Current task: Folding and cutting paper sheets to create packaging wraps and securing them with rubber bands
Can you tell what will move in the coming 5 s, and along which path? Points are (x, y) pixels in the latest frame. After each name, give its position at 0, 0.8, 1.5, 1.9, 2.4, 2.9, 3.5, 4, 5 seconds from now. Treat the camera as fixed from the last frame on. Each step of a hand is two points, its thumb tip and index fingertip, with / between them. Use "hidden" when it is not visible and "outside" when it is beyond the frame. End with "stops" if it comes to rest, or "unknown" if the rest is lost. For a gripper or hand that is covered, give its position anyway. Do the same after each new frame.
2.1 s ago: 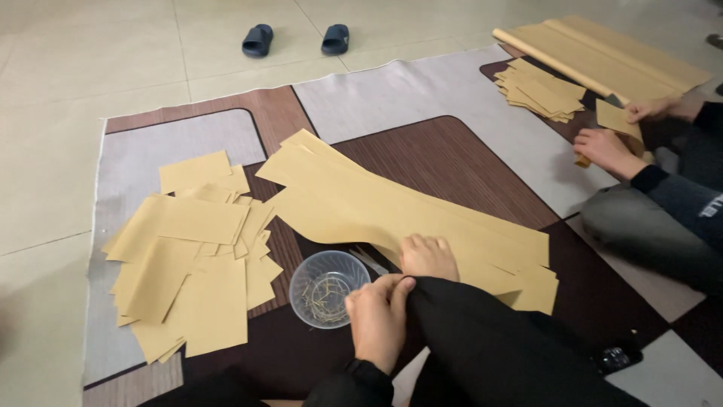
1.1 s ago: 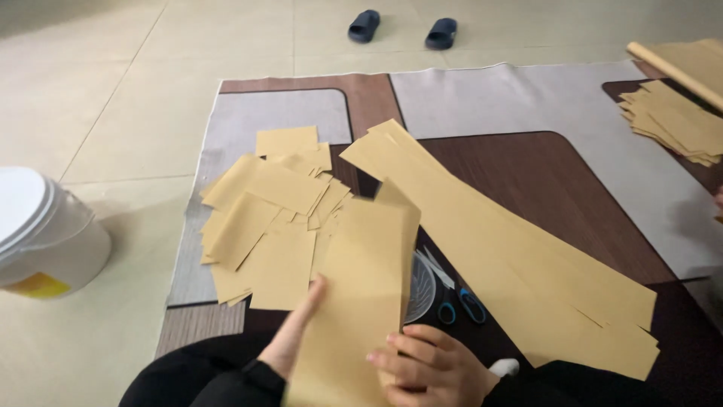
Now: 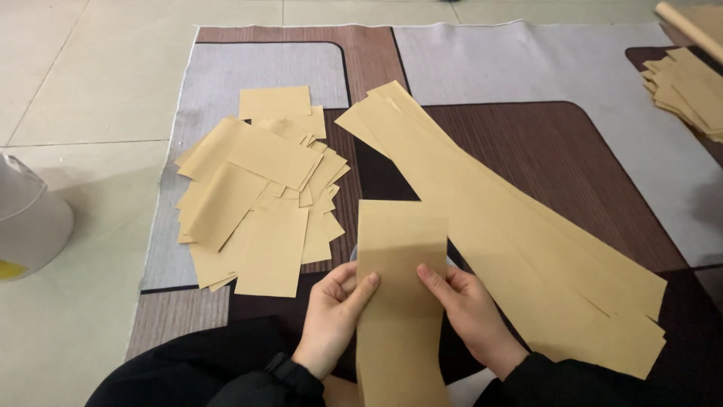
long tan paper strip: (401, 294) (400, 328) (406, 338) (410, 355) (431, 333) (436, 267) (415, 260) (400, 270) (390, 350)
left hand: (373, 282)/(379, 268) (368, 280)/(378, 280) (377, 287)/(385, 289) (396, 306)/(403, 308) (401, 349)/(391, 359) (328, 282)/(320, 289) (269, 229)/(279, 265) (271, 246)/(283, 246) (385, 313)/(380, 289)
right hand: (428, 272)/(414, 278) (428, 273)/(414, 273) (436, 266)/(441, 244) (421, 280)/(418, 273) (489, 239)/(484, 245) (575, 223)/(571, 221) (558, 227)/(551, 225) (529, 250)/(526, 257) (389, 307)/(390, 303)

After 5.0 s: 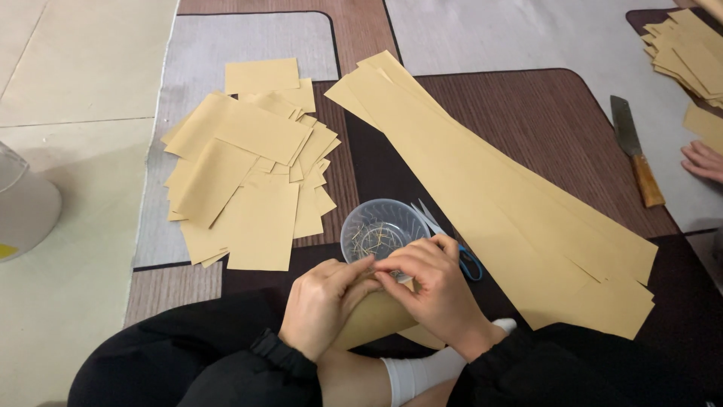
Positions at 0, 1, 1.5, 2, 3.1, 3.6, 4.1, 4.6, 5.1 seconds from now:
long tan paper strip: (378, 319) (380, 312) (424, 272) (383, 295) (424, 271) (432, 230) (360, 217) (314, 249) (293, 261)
left hand: (373, 283)/(367, 260) (370, 275)/(365, 278) (329, 254)/(328, 253) (357, 275)/(360, 273) (316, 255)/(317, 252) (431, 358)/(444, 362) (327, 269)/(363, 232) (352, 266)/(364, 266) (342, 261)/(349, 260)
right hand: (377, 277)/(377, 273) (383, 272)/(389, 274) (467, 222)/(469, 219) (404, 257)/(406, 255) (467, 222)/(467, 221) (503, 202)/(490, 205) (457, 226)/(430, 222) (387, 277)/(374, 277) (452, 261)/(455, 258)

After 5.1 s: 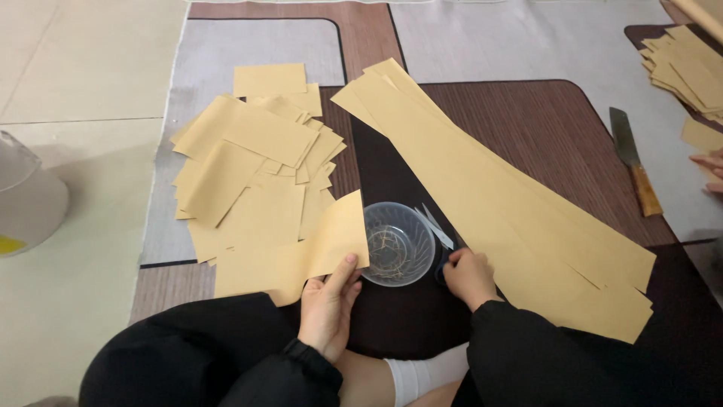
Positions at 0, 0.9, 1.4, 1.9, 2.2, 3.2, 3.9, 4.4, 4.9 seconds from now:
black and blue scissors: (445, 241) (418, 268) (377, 286) (382, 284) (382, 286) (380, 287) (381, 291) (388, 284) (389, 285)
left hand: (347, 261)/(353, 262) (334, 260)/(341, 251) (337, 265)/(351, 263) (338, 264)/(355, 259) (336, 266)/(353, 263) (336, 260)/(351, 255) (335, 260)/(350, 254) (354, 266)/(372, 264) (355, 265)/(374, 264)
right hand: (451, 267)/(454, 264) (418, 306)/(432, 271) (351, 350)/(381, 294) (353, 346)/(383, 292) (353, 346)/(382, 293) (356, 342)/(378, 300) (359, 342)/(380, 302) (366, 334)/(386, 297) (367, 331)/(386, 297)

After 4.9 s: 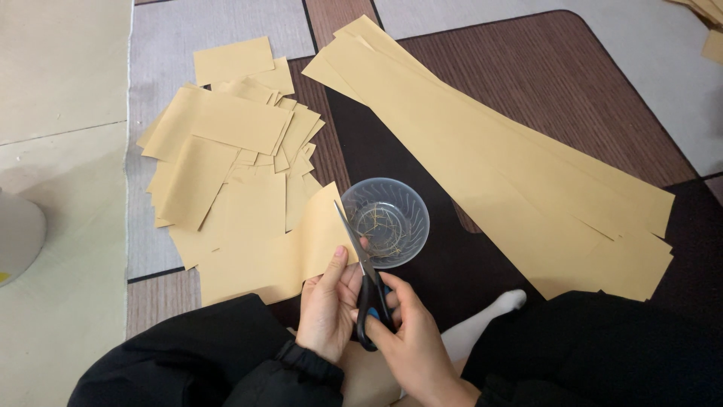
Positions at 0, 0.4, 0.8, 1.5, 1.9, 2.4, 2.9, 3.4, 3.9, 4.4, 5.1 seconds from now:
long tan paper strip: (288, 256) (294, 258) (293, 258) (296, 255) (296, 259) (290, 268) (263, 274) (276, 268) (298, 269) (415, 224) (339, 247)
tan paper half-strip: hidden hidden hidden hidden hidden hidden (244, 287) (246, 284) (233, 285) (177, 306) (177, 306)
black and blue scissors: (368, 275) (375, 275) (374, 276) (379, 276) (380, 276) (375, 277) (445, 230) (398, 243) stops
clear plastic bowl of rubber bands: (383, 223) (383, 223) (383, 223) (383, 223) (383, 223) (383, 223) (383, 223) (382, 224) (332, 241) stops
left hand: (338, 252)/(360, 247) (353, 257)/(374, 253) (353, 256)/(375, 252) (359, 261)/(368, 266) (360, 263)/(368, 261) (351, 265)/(363, 267) (315, 264)/(333, 259) (331, 272)/(340, 270) (340, 275)/(349, 275) (387, 322)/(389, 314) (306, 239)/(301, 211)
right hand: (360, 319)/(378, 279) (362, 311)/(381, 275) (367, 312)/(384, 276) (373, 306)/(386, 273) (372, 302)/(385, 274) (379, 302)/(383, 276) (452, 243)/(468, 234) (425, 237)/(440, 230) (432, 220)/(433, 211) (440, 191)/(425, 186) (386, 244)/(382, 249)

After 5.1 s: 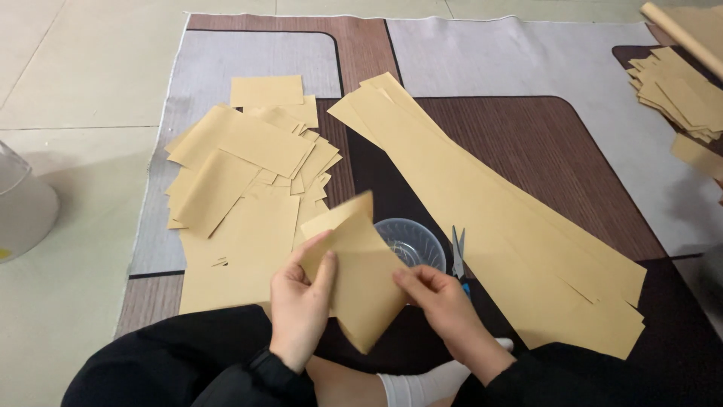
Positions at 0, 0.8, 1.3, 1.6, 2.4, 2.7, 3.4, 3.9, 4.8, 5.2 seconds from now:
long tan paper strip: (359, 271) (382, 310) (382, 312) (384, 314) (423, 255) (388, 263) (378, 312) (379, 312) (402, 299) (403, 242)
left hand: (333, 259)/(330, 233) (360, 273)/(369, 272) (361, 274)/(369, 271) (366, 277)/(372, 275) (369, 288)/(370, 287) (327, 260)/(327, 256) (371, 290)/(371, 286) (368, 287)/(367, 284) (353, 286)/(352, 288) (346, 276)/(353, 283)
right hand: (402, 275)/(395, 279) (402, 272)/(401, 263) (397, 277)/(398, 265) (395, 280)/(393, 262) (487, 223)/(484, 218) (452, 250)/(448, 251) (395, 284)/(393, 281) (422, 269)/(423, 269) (412, 274)/(417, 279) (472, 235)/(466, 229)

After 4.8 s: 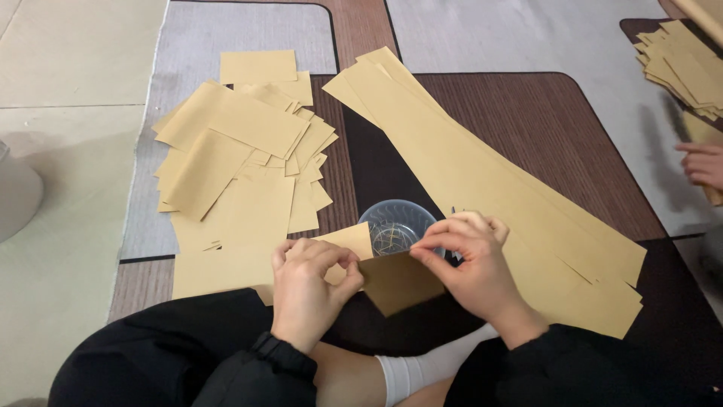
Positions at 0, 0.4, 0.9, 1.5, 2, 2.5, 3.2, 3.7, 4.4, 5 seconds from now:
long tan paper strip: (401, 280) (403, 223) (322, 233) (300, 242) (299, 242) (301, 241) (306, 242) (305, 241) (301, 241) (309, 245)
black and blue scissors: (454, 213) (454, 213) (454, 213) (457, 252) (470, 249) (369, 294) stops
left hand: (352, 267)/(350, 269) (344, 258)/(351, 264) (354, 256)/(363, 258) (354, 267)/(355, 265) (345, 261)/(350, 260) (337, 255)/(343, 246) (338, 255)/(350, 250) (336, 255)/(347, 248) (333, 254)/(343, 247) (342, 259)/(349, 250)
right hand: (411, 255)/(416, 261) (473, 216)/(467, 210) (406, 265)/(397, 270) (437, 270)/(457, 284) (470, 251)/(462, 256) (360, 335)/(369, 297) (353, 344)/(366, 296) (355, 343)/(364, 299) (355, 343)/(362, 302) (359, 337)/(370, 299)

